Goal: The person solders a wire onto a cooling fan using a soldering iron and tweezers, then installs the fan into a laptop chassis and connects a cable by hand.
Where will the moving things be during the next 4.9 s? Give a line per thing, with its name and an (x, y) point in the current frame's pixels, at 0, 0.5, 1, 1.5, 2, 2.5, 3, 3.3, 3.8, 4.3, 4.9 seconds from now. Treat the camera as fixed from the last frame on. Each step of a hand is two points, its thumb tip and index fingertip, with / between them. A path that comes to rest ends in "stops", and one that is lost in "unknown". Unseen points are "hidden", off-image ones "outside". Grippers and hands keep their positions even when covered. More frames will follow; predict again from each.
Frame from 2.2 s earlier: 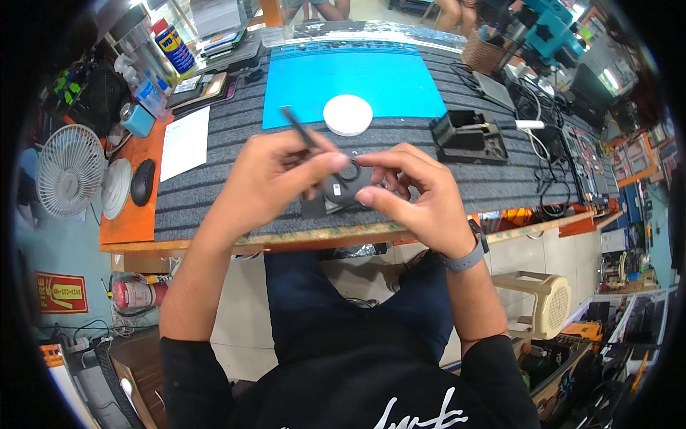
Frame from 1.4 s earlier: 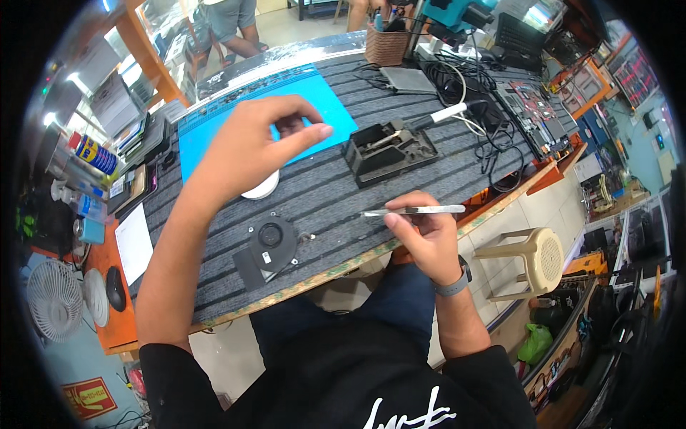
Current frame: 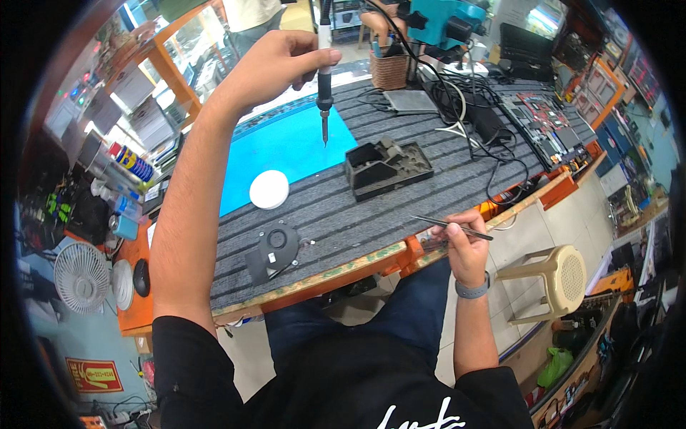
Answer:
white and black soldering iron: (325, 77) (193, 118) (189, 161) (181, 174) (195, 173) (200, 174) (208, 193) (207, 193) (207, 192) (212, 200) (220, 214)
metal tweezers: (453, 227) (452, 228) (436, 181) (350, 119) (311, 85) (334, 140) (312, 181) (305, 183) (305, 185) (320, 200) (327, 231)
left hand: (343, 59)/(322, 71) (183, 102)/(190, 110) (166, 151)/(177, 151) (155, 163)/(167, 161) (171, 176)/(184, 171) (178, 178)/(189, 176) (186, 187)/(201, 184) (184, 190)/(200, 185) (185, 189)/(201, 184) (189, 195)/(205, 192) (198, 206)/(213, 204)
right hand: (452, 226)/(455, 221) (451, 227)/(450, 219) (416, 157)/(409, 159) (341, 141)/(342, 120) (303, 98)/(309, 85) (334, 125)/(321, 135) (305, 186)/(303, 177) (301, 189)/(296, 181) (300, 191)/(296, 182) (318, 205)/(313, 196) (325, 235)/(316, 224)

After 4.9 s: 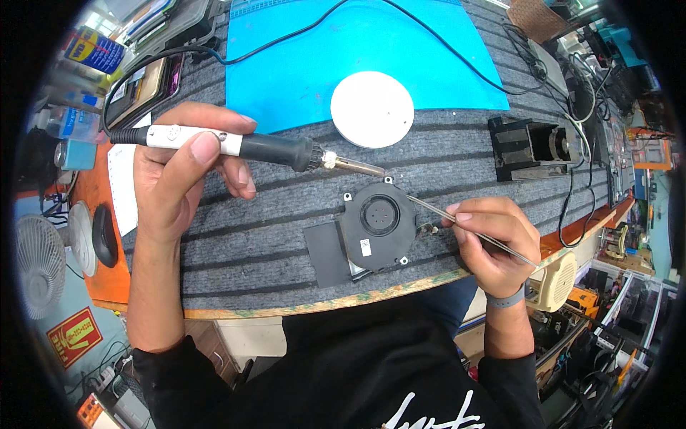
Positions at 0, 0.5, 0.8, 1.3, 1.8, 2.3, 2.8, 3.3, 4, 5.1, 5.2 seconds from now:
white and black soldering iron: (257, 148) (265, 157) (291, 182) (295, 185) (301, 181) (300, 178) (289, 173) hidden hidden (296, 180) (295, 181)
left hand: (203, 133)/(241, 123) (212, 147)/(248, 130) (248, 172)/(272, 155) (254, 183)/(279, 162) (263, 174)/(286, 158) (257, 172)/(284, 154) (243, 165)/(270, 147) unknown
right hand: (458, 227)/(463, 214) (469, 240)/(471, 233) (466, 240)/(469, 234) (464, 239)/(465, 232) (465, 237)/(466, 228) (463, 237)/(465, 226) (466, 222)/(470, 207) (465, 222)/(471, 208) (467, 223)/(472, 211) stops

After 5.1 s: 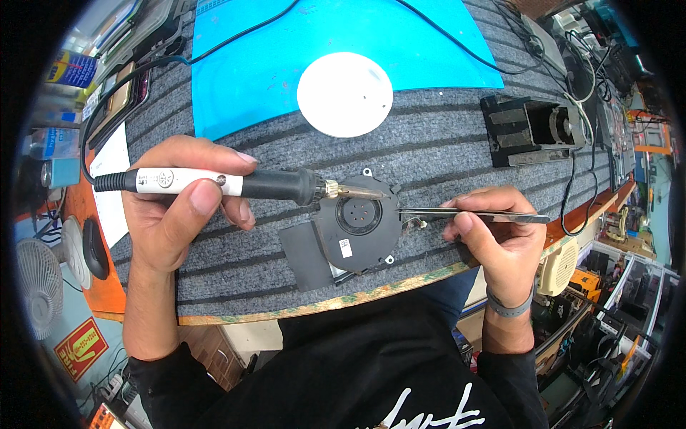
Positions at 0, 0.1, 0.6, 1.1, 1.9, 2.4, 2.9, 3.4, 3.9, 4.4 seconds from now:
white and black soldering iron: (255, 184) (255, 185) (262, 193) (263, 192) (265, 191) (270, 191) stops

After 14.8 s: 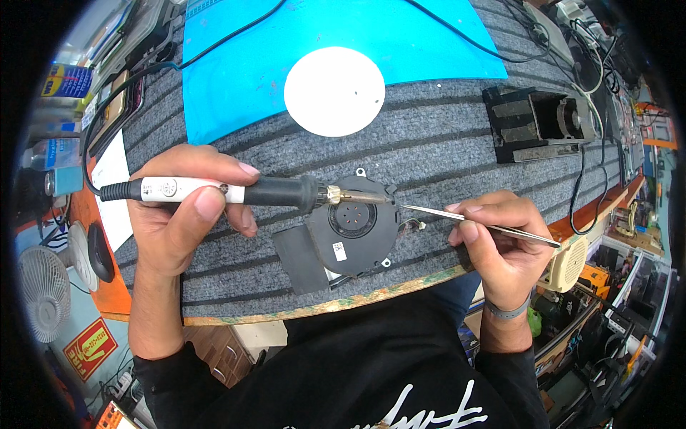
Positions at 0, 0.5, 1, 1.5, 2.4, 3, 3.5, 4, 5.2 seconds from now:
white and black soldering iron: (255, 192) (246, 183) (246, 184) (246, 184) (259, 190) (255, 190) (259, 189) (259, 188) (193, 104)
metal tweezers: (480, 220) (479, 217) (473, 220) (475, 221) (481, 220) (480, 220) (480, 220) (480, 220) (471, 255)
left hand: (213, 196)/(243, 173) (194, 185)/(226, 160) (192, 185)/(227, 160) (195, 186)/(228, 162) (213, 191)/(244, 169) (210, 192)/(239, 170) (212, 190)/(243, 169) (213, 189)/(244, 168) (198, 93)/(246, 57)

